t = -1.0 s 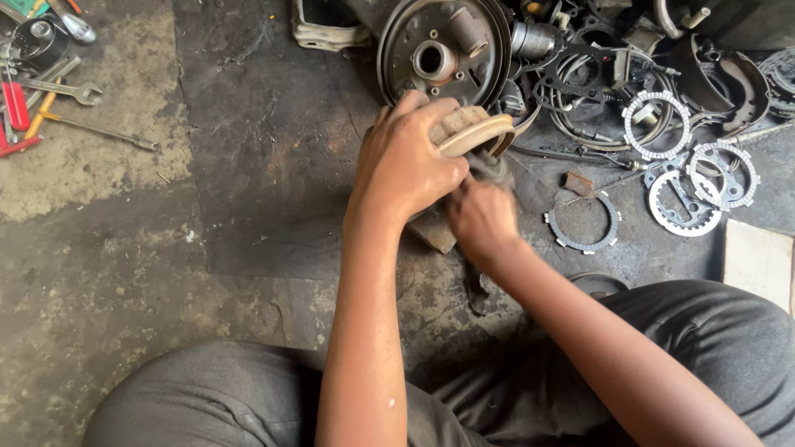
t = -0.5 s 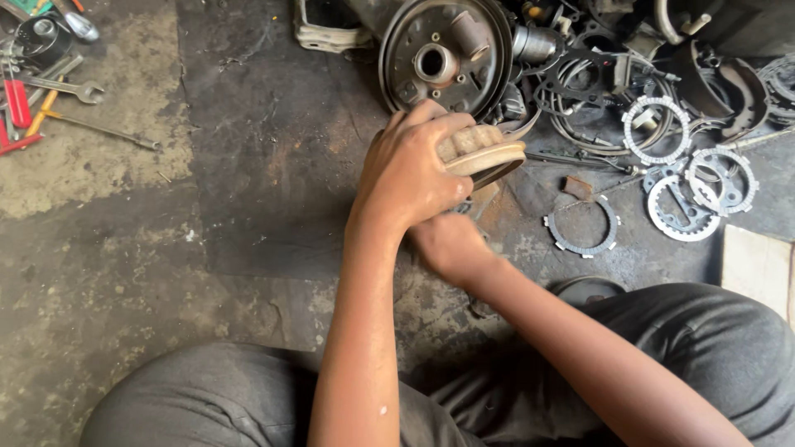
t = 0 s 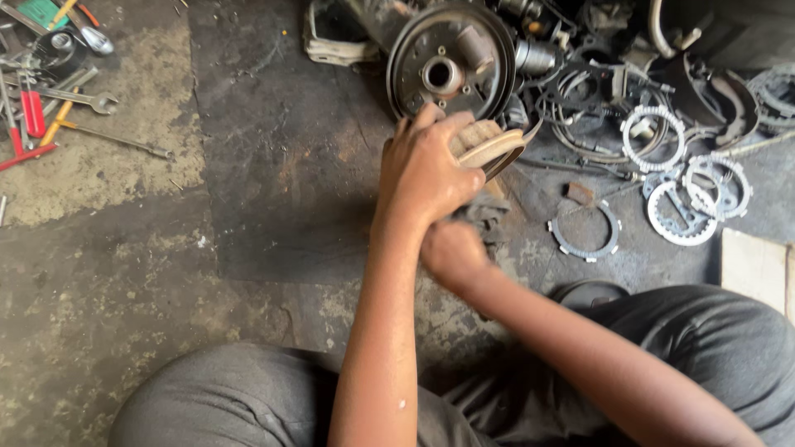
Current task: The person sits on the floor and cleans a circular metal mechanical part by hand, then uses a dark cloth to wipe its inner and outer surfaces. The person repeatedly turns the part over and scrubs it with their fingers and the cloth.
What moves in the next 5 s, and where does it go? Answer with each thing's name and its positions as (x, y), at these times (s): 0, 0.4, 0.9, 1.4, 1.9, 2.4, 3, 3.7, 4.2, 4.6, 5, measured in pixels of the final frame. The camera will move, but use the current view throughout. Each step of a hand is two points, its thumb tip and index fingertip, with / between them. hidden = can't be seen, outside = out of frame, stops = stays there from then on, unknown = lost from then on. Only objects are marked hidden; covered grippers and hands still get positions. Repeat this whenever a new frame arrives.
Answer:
round metal brake drum: (472, 159) (468, 160) (469, 158) (437, 171) (421, 170) (435, 182) (474, 168) (464, 173) (465, 155) (452, 193) (452, 190)
dark cloth rag: (484, 221) (447, 223) (494, 209) (481, 181) (586, 218) (495, 304) stops
left hand: (468, 181)/(466, 119) (465, 179)/(459, 120) (496, 173)/(461, 118) (471, 125)/(426, 105) (436, 125)/(416, 118) (414, 124)/(433, 131) (384, 144)/(406, 161) (375, 139)/(399, 161) (379, 127)/(383, 131) (404, 190)/(383, 197) (398, 164)/(381, 175)
right hand: (431, 242)/(436, 245) (437, 249)/(431, 232) (488, 181)/(491, 166) (491, 208)/(483, 187) (628, 164)/(609, 162) (481, 183)/(493, 138) (523, 151)/(510, 139) (505, 166)/(505, 141) (504, 162)/(503, 144) (497, 168)/(512, 161) (577, 122)/(582, 122)

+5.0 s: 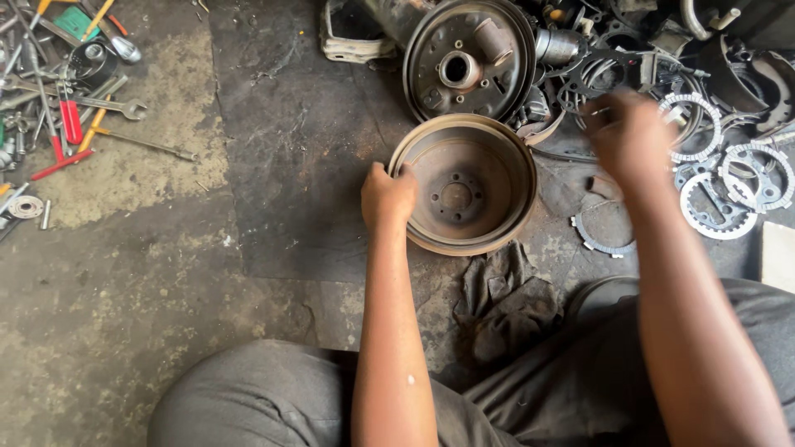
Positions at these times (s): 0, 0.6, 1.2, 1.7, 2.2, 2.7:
round metal brake drum: (462, 185) (467, 186) (469, 171) (477, 166) (470, 171) (477, 173)
small brown sandpaper piece: (604, 187) (626, 156) hidden hidden hidden hidden
left hand: (406, 161)/(390, 172) (406, 182)/(399, 175) (434, 167)/(435, 142) (450, 162)/(450, 119) (448, 165)/(452, 114) (455, 173)/(465, 119)
right hand: (589, 111)/(594, 111) (608, 157)/(632, 152) (482, 180)/(472, 169) (467, 212)/(458, 197) (487, 192)/(480, 185) (467, 216)/(459, 201)

